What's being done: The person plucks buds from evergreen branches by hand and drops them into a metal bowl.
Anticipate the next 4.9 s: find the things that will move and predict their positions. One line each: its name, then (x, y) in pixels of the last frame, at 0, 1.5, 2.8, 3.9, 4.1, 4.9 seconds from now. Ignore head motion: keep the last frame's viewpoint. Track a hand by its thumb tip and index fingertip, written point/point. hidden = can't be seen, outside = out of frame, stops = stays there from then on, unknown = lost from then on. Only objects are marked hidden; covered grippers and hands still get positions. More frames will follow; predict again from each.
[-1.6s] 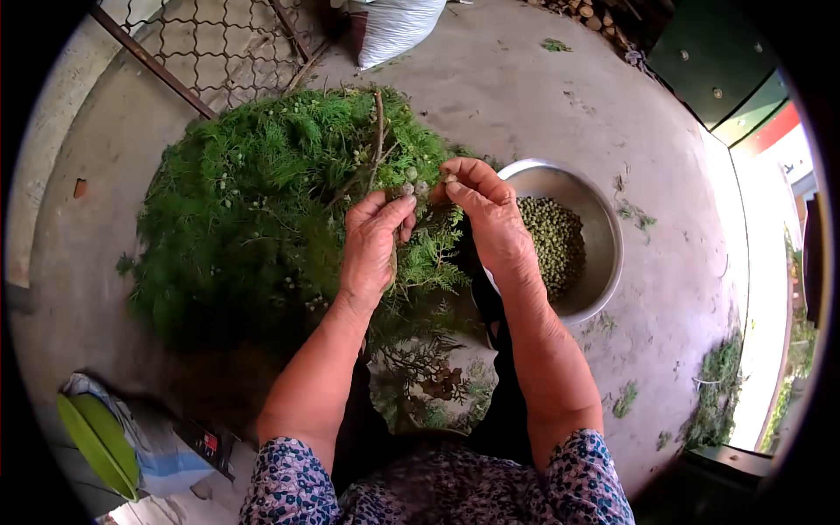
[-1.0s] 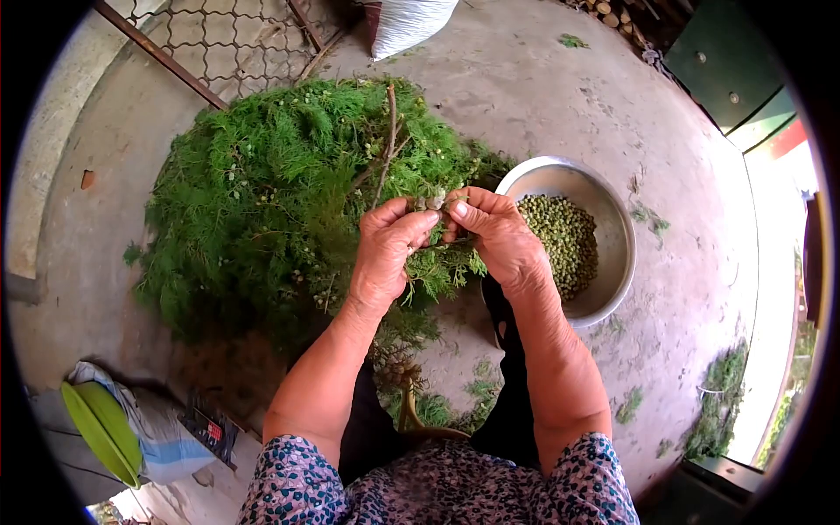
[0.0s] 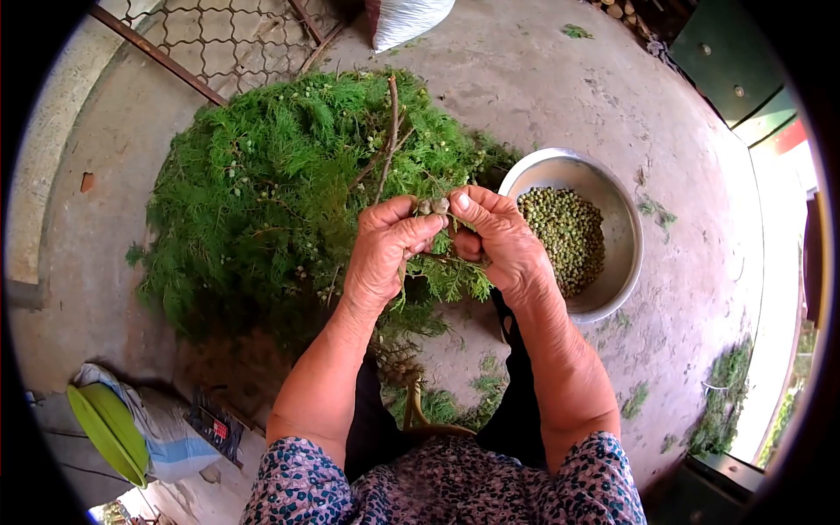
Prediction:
evergreen branch with buds: (423, 262) (428, 274) (418, 233) (443, 192) (448, 187) (359, 146)
left hand: (438, 215)/(437, 219) (457, 228)/(451, 188) (372, 171)/(383, 165) (401, 201)/(396, 190) (424, 204)/(404, 194) (352, 172)/(344, 200)
right hand: (460, 187)/(454, 208) (450, 211)/(448, 217) (600, 193)/(597, 170) (537, 141)/(526, 154) (539, 144)/(532, 152) (552, 173)/(545, 160)

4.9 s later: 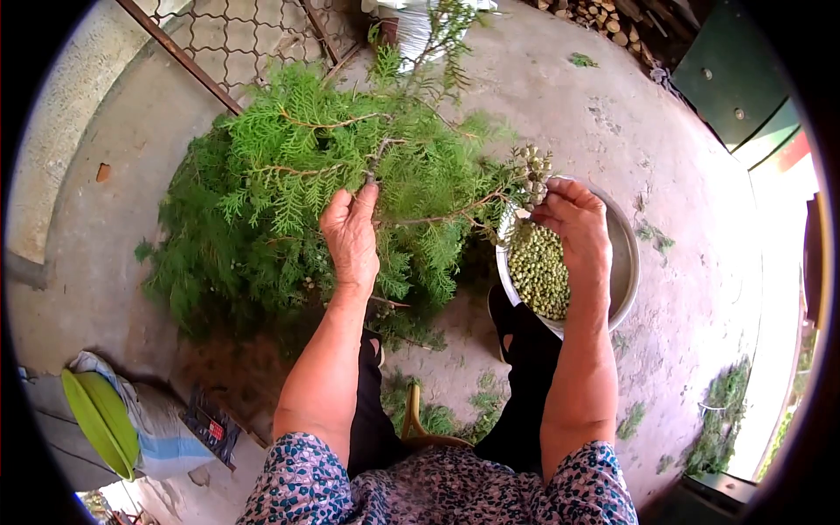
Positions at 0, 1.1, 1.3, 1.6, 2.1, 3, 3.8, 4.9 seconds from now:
evergreen branch with buds: (381, 164) (425, 208) (418, 207) (415, 209) (397, 232) (400, 241) (407, 245) (415, 244)
left hand: (373, 187)/(364, 211) (429, 229)/(419, 233) (435, 234)/(418, 226) (459, 219)/(451, 196) (453, 220)/(450, 205) (442, 214)/(441, 205) (429, 211)/(432, 209) (429, 208)/(438, 222)
right hand: (551, 195)/(545, 183) (490, 195)/(486, 188) (478, 205)/(475, 196) (446, 232)/(442, 224) (419, 247)/(415, 243) (452, 217)/(452, 188) (498, 185)/(486, 189) (461, 211)/(457, 191)

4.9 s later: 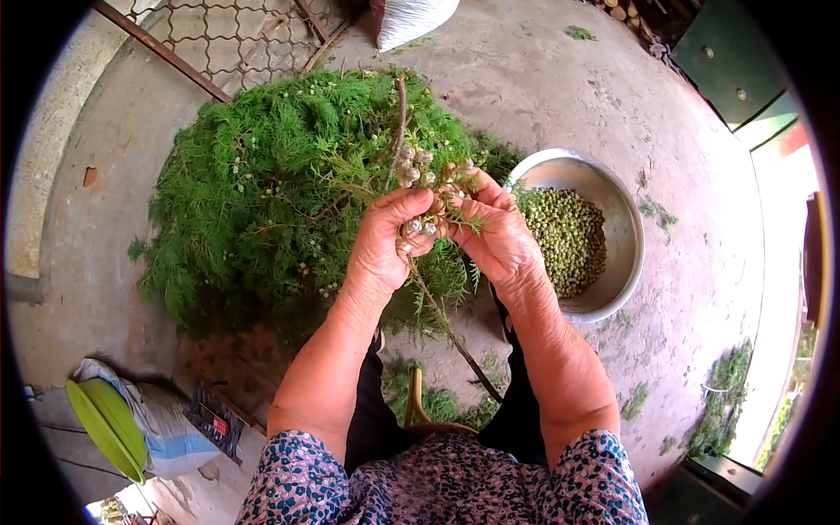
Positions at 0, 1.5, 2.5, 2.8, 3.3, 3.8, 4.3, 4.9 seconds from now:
evergreen branch with buds: (407, 230) (412, 244) (399, 243) (396, 244) (397, 246) (396, 251) (390, 262) (363, 278)
handful of plucked buds: hidden (514, 188) (512, 193) (466, 213) hidden hidden hidden hidden
left hand: (420, 189)/(431, 204) (440, 211)/(440, 212) (419, 197)/(422, 199) (410, 191)/(413, 195) (417, 195)/(423, 194) (395, 189)/(397, 200) (355, 183)/(372, 214) (267, 193)/(288, 218)
right hand: (457, 191)/(451, 169) (519, 166)/(511, 167) (520, 161)/(511, 167) (444, 218)/(436, 207) (427, 224)/(424, 209) (577, 179)/(572, 179) (642, 198)/(638, 196) (563, 172)/(549, 171)

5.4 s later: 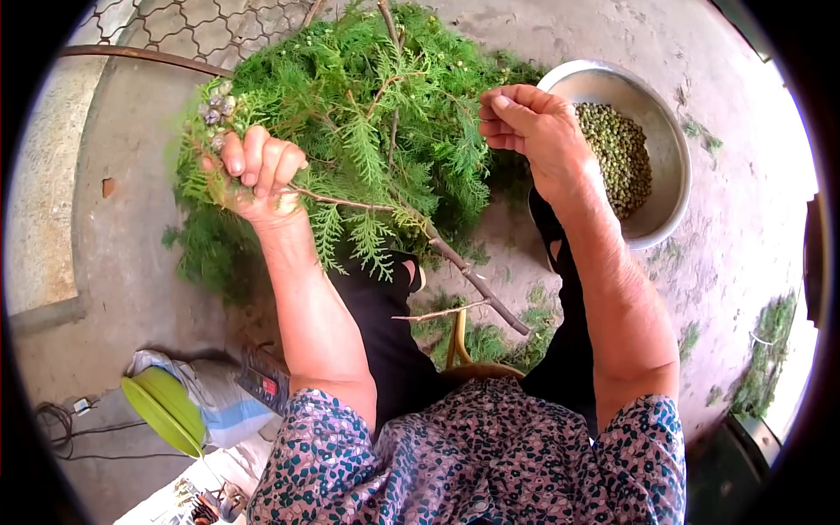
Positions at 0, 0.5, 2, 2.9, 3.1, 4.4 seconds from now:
evergreen branch with buds: (348, 201) (380, 184) (407, 156) (410, 155) (409, 149) (406, 170)
left hand: (200, 164)/(233, 174) (343, 121)/(374, 153) (383, 106)/(368, 94) (396, 106)/(404, 97) (395, 106)/(400, 98) (388, 102)/(402, 123)
right hand: (501, 98)/(487, 103) (439, 120)/(427, 117) (418, 142)/(428, 140) (411, 148)/(415, 149) (419, 140)/(422, 149) (454, 99)/(442, 90)

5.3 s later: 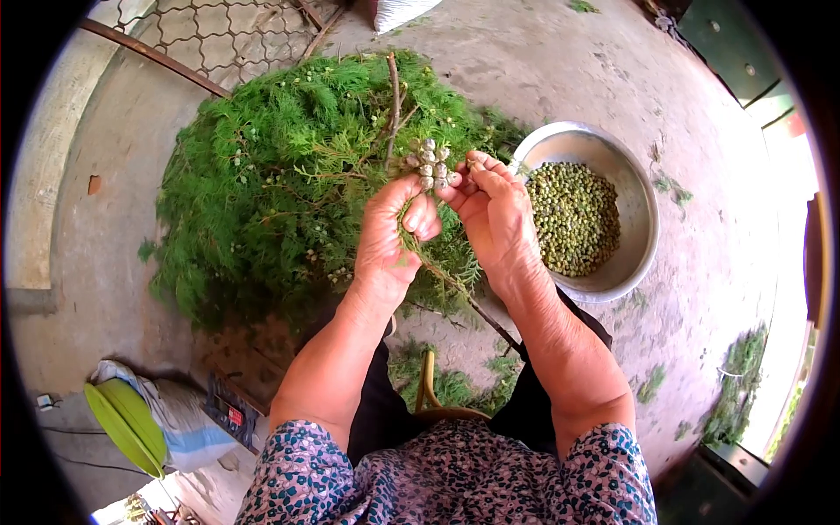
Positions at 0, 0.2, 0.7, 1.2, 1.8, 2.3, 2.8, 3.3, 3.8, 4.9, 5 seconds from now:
evergreen branch with buds: (409, 236) (409, 236) (413, 237) (413, 234) (410, 236) (413, 237) (426, 233) (426, 237) (418, 239) (426, 235) (427, 236)
handful of plucked buds: (464, 189) (465, 192) hidden hidden hidden (485, 173) (607, 170) hidden hidden hidden hidden
left hand: (411, 174)/(412, 198) (406, 172)/(404, 200) (416, 177)/(430, 193) (410, 173)/(427, 185) (414, 175)/(426, 190) (417, 174)/(421, 198) (426, 175)/(433, 179) (442, 182)/(442, 193) (429, 178)/(434, 186) (451, 194)/(451, 198) (460, 199)/(458, 207)
right hand: (483, 156)/(471, 155) (474, 157)/(460, 162) (461, 169)/(444, 167) (471, 161)/(452, 166) (457, 165)/(444, 177) (498, 156)/(484, 153) (637, 157)/(617, 159) (452, 185)/(461, 183) (470, 176)/(453, 175) (604, 150)/(610, 136) (576, 144)/(571, 134)

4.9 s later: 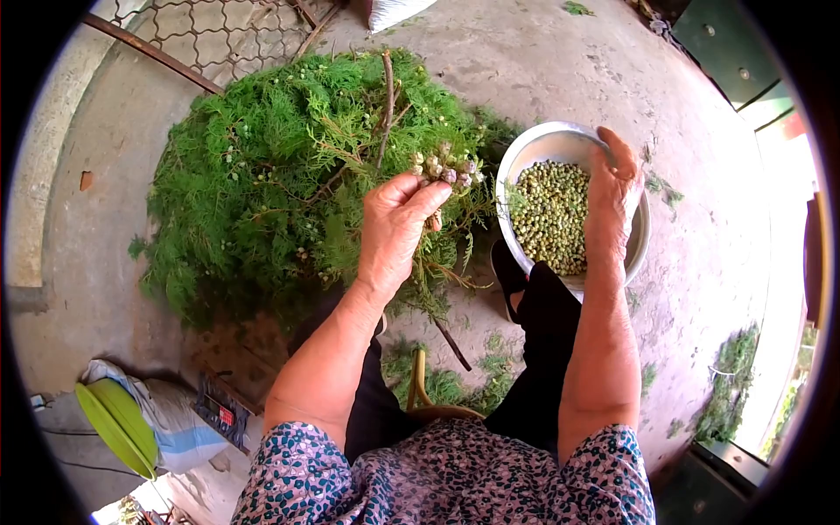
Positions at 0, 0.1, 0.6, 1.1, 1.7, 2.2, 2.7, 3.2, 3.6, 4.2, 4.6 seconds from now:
left hand: (446, 188)/(446, 193) (455, 193)/(452, 201) (472, 216)/(469, 213) (464, 225)/(460, 219) (462, 223)/(450, 228) (462, 216)/(449, 180) (459, 212)/(446, 180) (456, 211)/(450, 203) (451, 211)/(447, 205) (453, 206)/(450, 204) (459, 205)/(452, 208)
right hand: (598, 147)/(603, 135) (570, 141)/(565, 132) (471, 195)/(460, 171) (476, 214)/(464, 190) (502, 152)/(491, 160) (469, 195)/(463, 181) (457, 198)/(452, 187) (495, 160)/(492, 168) (470, 184)/(477, 182) (487, 160)/(473, 165) (486, 168)/(481, 169)

